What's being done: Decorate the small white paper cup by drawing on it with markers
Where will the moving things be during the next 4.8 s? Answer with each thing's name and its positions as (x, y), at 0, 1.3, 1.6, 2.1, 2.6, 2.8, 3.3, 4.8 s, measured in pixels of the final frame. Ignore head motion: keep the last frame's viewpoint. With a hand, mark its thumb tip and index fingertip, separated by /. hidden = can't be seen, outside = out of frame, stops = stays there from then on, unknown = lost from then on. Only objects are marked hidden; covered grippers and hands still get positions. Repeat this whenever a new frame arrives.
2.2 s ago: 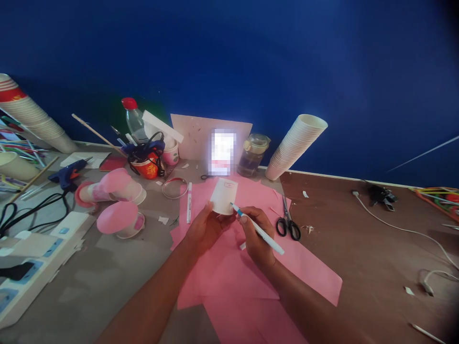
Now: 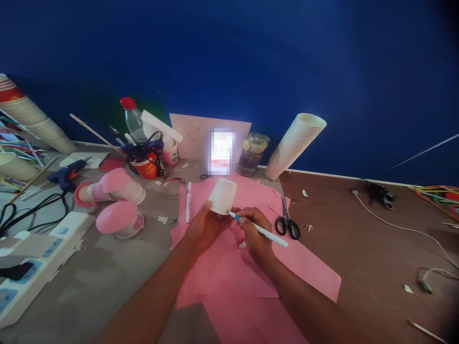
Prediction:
white marker with blue band: (260, 229) (259, 228) (258, 228) (259, 228) (261, 228) (259, 228) (260, 226) (258, 217)
left hand: (212, 198)/(227, 199) (212, 198)/(225, 200) (212, 198)/(225, 201) (212, 198)/(225, 201) (212, 198)/(224, 198) (211, 198)/(224, 199) (211, 198)/(224, 198) (212, 198)/(235, 206)
right hand: (241, 218)/(238, 218) (242, 216)/(238, 215) (240, 217)/(237, 215) (241, 218)/(238, 218) (243, 215)/(240, 215) (242, 216)/(238, 216) (244, 214)/(241, 214) (247, 206)/(252, 194)

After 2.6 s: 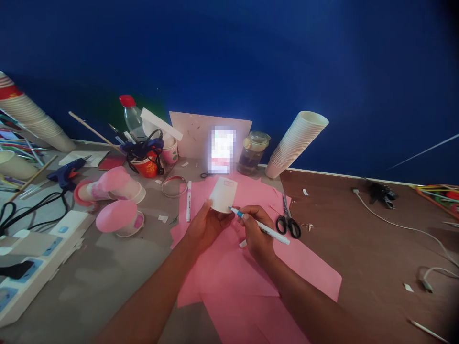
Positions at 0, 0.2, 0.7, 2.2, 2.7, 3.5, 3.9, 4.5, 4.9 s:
small white paper cup: (224, 195) (224, 195) (223, 194) (229, 199) (237, 204) (226, 195) (226, 195) (227, 196) (228, 201)
white marker with blue band: (262, 226) (260, 227) (261, 225) (259, 216) (258, 213) (260, 236) (259, 233) (262, 225) (265, 207)
left hand: (213, 197)/(225, 196) (212, 196)/(225, 198) (212, 196)/(225, 197) (212, 197)/(236, 205) (219, 203)/(240, 203) (219, 201)/(226, 205) (218, 202)/(225, 205) (218, 200)/(227, 200) (212, 202)/(232, 202)
right hand: (244, 214)/(241, 214) (243, 215)/(239, 215) (245, 213)/(241, 213) (248, 205)/(253, 193) (244, 204)/(249, 193) (243, 220)/(234, 220) (241, 219)/(233, 219) (251, 211)/(248, 204) (253, 192)/(254, 181)

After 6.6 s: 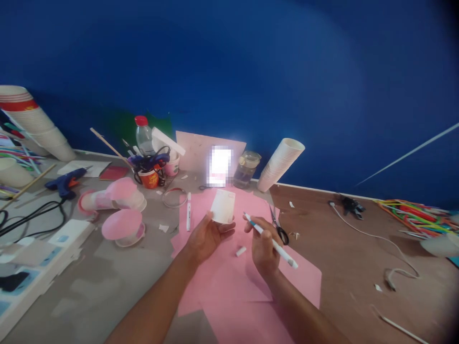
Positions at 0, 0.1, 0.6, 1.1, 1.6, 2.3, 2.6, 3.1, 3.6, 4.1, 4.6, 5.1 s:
white marker with blue band: (272, 242) (268, 243) (258, 247) (258, 249) (257, 248) (259, 248) (259, 245) (259, 244) (260, 245) stops
left hand: (212, 209)/(227, 211) (213, 210)/(227, 212) (218, 212)/(227, 216) (220, 213)/(227, 215) (223, 215)/(228, 212) (222, 214)/(227, 215) (222, 214)/(227, 215) stops
right hand: (265, 231)/(250, 219) (262, 233)/(247, 223) (244, 236)/(239, 228) (243, 237)/(237, 231) (242, 236)/(236, 232) (244, 235)/(237, 232) (246, 232)/(240, 228) stops

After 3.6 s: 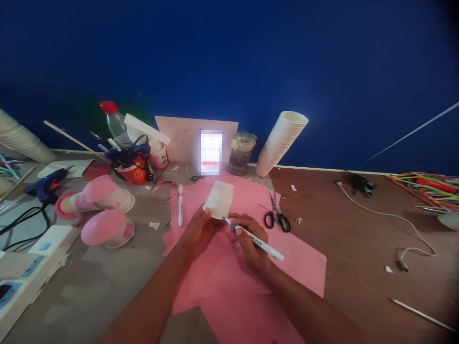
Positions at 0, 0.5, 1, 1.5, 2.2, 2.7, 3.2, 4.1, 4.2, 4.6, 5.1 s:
white marker with blue band: (255, 240) (256, 238) (258, 238) (259, 238) (262, 232) (257, 241) (254, 240) (256, 235) (256, 235) (259, 232) (259, 233)
right hand: (239, 227)/(232, 224) (239, 228)/(233, 224) (240, 226)/(234, 224) (241, 226)/(234, 225) (252, 214)/(246, 203) (244, 227)/(231, 218) (238, 226)/(230, 221) (238, 225)/(232, 222) stops

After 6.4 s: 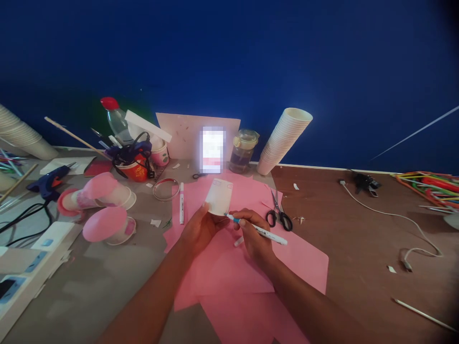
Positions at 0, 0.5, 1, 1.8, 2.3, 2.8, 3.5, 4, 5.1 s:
small white paper cup: (219, 197) (219, 197) (224, 200) (237, 210) (240, 210) (240, 212) (222, 198) stops
white marker with blue band: (258, 230) (266, 220) (263, 222) (261, 220) (260, 218) (258, 220) (261, 222) (259, 225) (267, 225)
left hand: (209, 201)/(221, 203) (209, 200)/(222, 201) (214, 205)/(225, 201) (222, 215)/(233, 203) (218, 212)/(227, 201) (243, 237)/(236, 206) (217, 211)/(225, 208) (215, 211)/(224, 207) (216, 210)/(224, 203)
right hand: (239, 219)/(233, 218) (252, 208)/(250, 201) (251, 208)/(254, 197) (247, 209)/(251, 196) (247, 209)/(253, 195) (241, 211)/(253, 195) (248, 214)/(253, 197) (242, 218)/(249, 199) (257, 215)/(257, 197)

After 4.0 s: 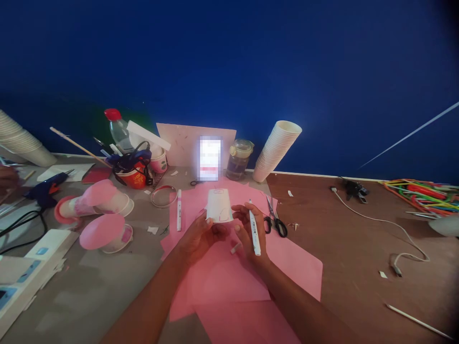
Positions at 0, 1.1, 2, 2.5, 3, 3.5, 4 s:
white marker with blue band: (254, 231) (261, 231) (257, 242) (258, 242) (258, 241) stops
right hand: (238, 224)/(245, 206) (252, 222)/(251, 204) (239, 228)/(233, 225) (239, 228)/(235, 223) stops

